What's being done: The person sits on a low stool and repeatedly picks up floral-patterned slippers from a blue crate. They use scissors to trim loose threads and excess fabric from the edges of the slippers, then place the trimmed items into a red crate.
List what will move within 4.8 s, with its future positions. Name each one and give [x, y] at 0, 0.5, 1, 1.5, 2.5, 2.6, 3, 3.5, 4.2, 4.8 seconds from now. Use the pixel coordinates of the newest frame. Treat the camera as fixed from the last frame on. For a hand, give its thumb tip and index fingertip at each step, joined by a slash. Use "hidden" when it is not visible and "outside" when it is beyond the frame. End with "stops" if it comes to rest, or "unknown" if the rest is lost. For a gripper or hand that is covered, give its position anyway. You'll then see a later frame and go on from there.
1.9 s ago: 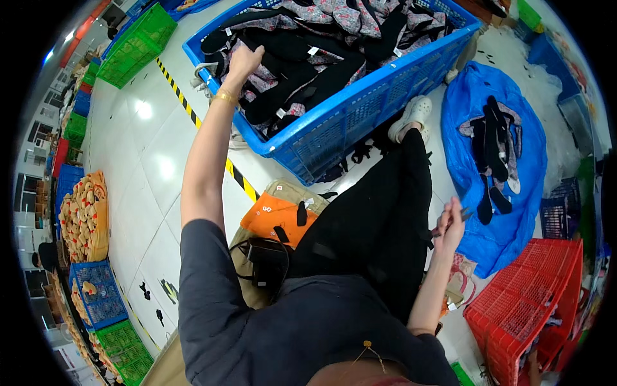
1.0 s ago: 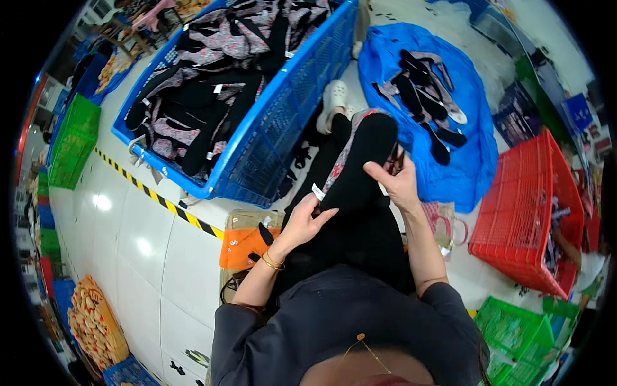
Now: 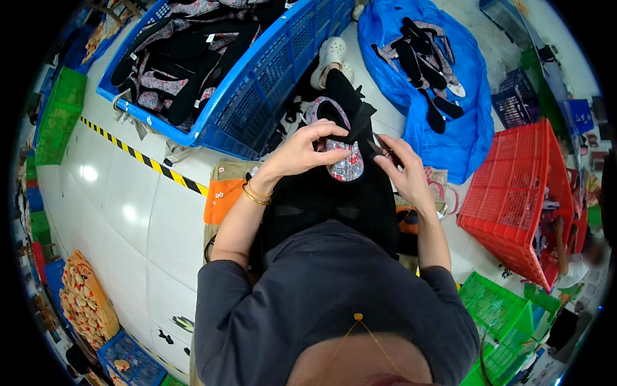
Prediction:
small thread scissors: [380, 152] [372, 149] [372, 148] [377, 147] [406, 138] [405, 142] [377, 140] [374, 132] [397, 117] [413, 113]
floral slipper with black sole: [336, 143] [339, 141] [343, 144] [345, 142] [383, 117] [387, 118] [335, 143] [339, 149] [349, 124] [359, 129]
left hand: [344, 158]/[345, 139] [352, 158]/[353, 138] [358, 166]/[358, 142] [360, 166]/[358, 144] [344, 152]/[349, 128] [344, 150]/[347, 125] [330, 143]/[344, 143] [333, 153]/[343, 149] [340, 153]/[330, 127] [334, 156]/[323, 113]
right hand: [378, 162]/[381, 140] [368, 157]/[373, 137] [369, 158]/[377, 143] [371, 153]/[376, 145] [388, 137]/[392, 141] [378, 142]/[386, 144] [370, 148]/[376, 129] [365, 135]/[368, 125] [400, 116]/[393, 115] [392, 114]/[401, 104]

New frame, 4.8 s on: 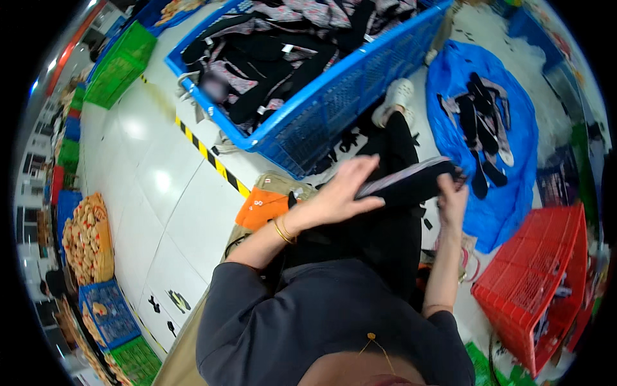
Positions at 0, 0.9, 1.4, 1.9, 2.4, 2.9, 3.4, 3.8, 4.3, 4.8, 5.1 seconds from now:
small thread scissors: [460, 179] [452, 201] [453, 187] [458, 166] [457, 198] [438, 213] [431, 207] [427, 214] [414, 214] [387, 214] [386, 212]
floral slipper with black sole: hidden [269, 83] [285, 75] [405, 180] [417, 163] [415, 167] [405, 172] [402, 171] [396, 178] [396, 174] [396, 173]
left hand: [377, 204]/[378, 160] [256, 36]/[253, 45] [279, 81]/[272, 67] [382, 207]/[374, 190] [428, 198]/[426, 178] [434, 192]/[428, 183] [408, 207]/[417, 191] [406, 208]/[417, 193] [376, 217]/[387, 212] [372, 218]/[384, 218] [378, 221]/[388, 220]
right hand: [441, 175]/[452, 166] [448, 190]/[445, 188] [443, 178]/[438, 177] [444, 160]/[441, 161] [445, 180]/[446, 182] [427, 197]/[432, 195] [413, 205]/[424, 203] [411, 211]/[413, 215] [412, 224]/[420, 205] [392, 224]/[396, 208] [397, 225]/[395, 208]

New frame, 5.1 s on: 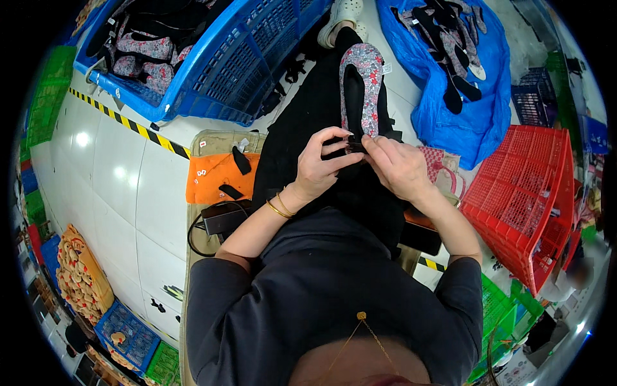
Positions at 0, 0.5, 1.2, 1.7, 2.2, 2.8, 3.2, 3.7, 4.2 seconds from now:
small thread scissors: [358, 146] [383, 140] [362, 144] [424, 151] [457, 159] [403, 148] [400, 132] [414, 150] [437, 154]
floral slipper with black sole: [362, 95] [360, 96] [335, 103] [386, 166] [399, 107] [357, 131] [354, 138] [354, 146] [355, 161]
left hand: [349, 157]/[361, 154] [353, 164]/[362, 160] [326, 111]/[306, 76] [372, 166]/[378, 138] [352, 132]/[371, 134] [352, 113]/[368, 118] [346, 114]/[366, 121] [354, 130]/[361, 116] [354, 148]/[359, 132]
right hand: [374, 159]/[368, 139] [378, 148]/[385, 130] [344, 148]/[356, 130] [411, 136]/[400, 138] [449, 143]/[444, 136] [381, 144]/[384, 130] [389, 134]/[395, 119] [396, 151]/[409, 132] [417, 155]/[404, 142]

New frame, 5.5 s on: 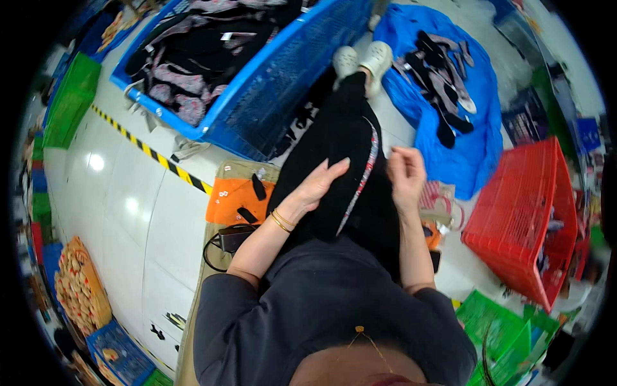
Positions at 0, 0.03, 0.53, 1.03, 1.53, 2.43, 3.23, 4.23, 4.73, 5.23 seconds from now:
small thread scissors: [391, 166] [393, 166] [407, 147] [416, 134] [408, 127] [364, 170] [357, 168] [391, 148] [389, 164] [399, 145]
floral slipper with black sole: [349, 174] [348, 170] [435, 79] hidden hidden hidden hidden hidden hidden hidden
floral slipper with black sole: hidden hidden hidden [171, 79] [324, 43] [359, 129] [360, 128] [365, 137] [344, 153] [344, 165]
left hand: [344, 160]/[352, 161] [342, 159]/[350, 158] [231, 63]/[232, 52] [203, 90]/[198, 78] [325, 88]/[331, 72] [339, 172]/[353, 168] [342, 177]/[353, 172] [345, 155]/[345, 152] [338, 133]/[353, 135] [340, 140]/[354, 145]
right hand: [389, 158]/[392, 148] [395, 155]/[397, 144] [450, 97]/[437, 92] [404, 129]/[401, 125] [392, 122]/[385, 120] [367, 178]/[370, 163] [362, 174]/[366, 161] [384, 145]/[376, 139] [362, 161]/[373, 144] [386, 133]/[388, 132]

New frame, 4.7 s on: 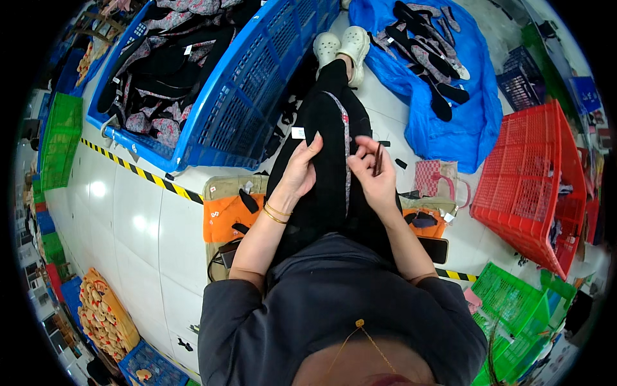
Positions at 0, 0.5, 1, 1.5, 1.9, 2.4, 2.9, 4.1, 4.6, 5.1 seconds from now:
small thread scissors: [378, 160] [386, 136] [356, 146] [396, 140] [385, 167] [369, 134] [352, 183] [384, 175] [418, 139] [402, 143]
floral slipper with black sole: [328, 154] [329, 167] [328, 170] [333, 156] [324, 141] [338, 128] [337, 134] [309, 142] [404, 49] hidden
left hand: [317, 135]/[334, 132] [320, 140]/[338, 143] [318, 141]/[336, 144] [328, 148]/[324, 128] [322, 131]/[310, 107] [341, 151]/[325, 112] [338, 161]/[325, 117] [284, 112]/[303, 106] [185, 89]/[194, 83] [222, 78]/[210, 64]
right hand: [347, 162]/[357, 140] [370, 126]/[372, 123] [350, 150]/[355, 143] [398, 128]/[390, 126] [373, 165]/[367, 162] [357, 139]/[372, 120] [342, 192]/[350, 168] [368, 175]/[357, 172] [431, 106]/[426, 102] [388, 139]/[387, 136]

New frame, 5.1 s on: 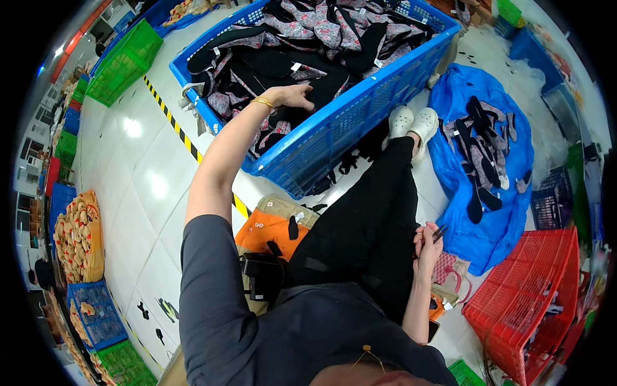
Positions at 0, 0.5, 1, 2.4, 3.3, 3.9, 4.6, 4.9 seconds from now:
small thread scissors: [438, 234] [444, 227] [428, 236] [388, 261] [389, 258] [412, 250] [391, 249] [396, 248]
floral slipper with black sole: [307, 99] [390, 77] [409, 219] [397, 214] stops
left hand: [318, 111]/[309, 90] [361, 81]/[367, 63] [392, 215]/[408, 216] [370, 257]/[373, 257] [353, 276]/[355, 264] [382, 250]/[376, 246] [385, 242]/[384, 238] [379, 228]/[377, 224]
right hand: [429, 226]/[428, 223] [434, 218]/[426, 214] [413, 236]/[408, 231] [388, 268]/[396, 259] [387, 261]/[395, 254] [404, 255]/[412, 249] [397, 258]/[402, 248] [397, 254]/[402, 246]

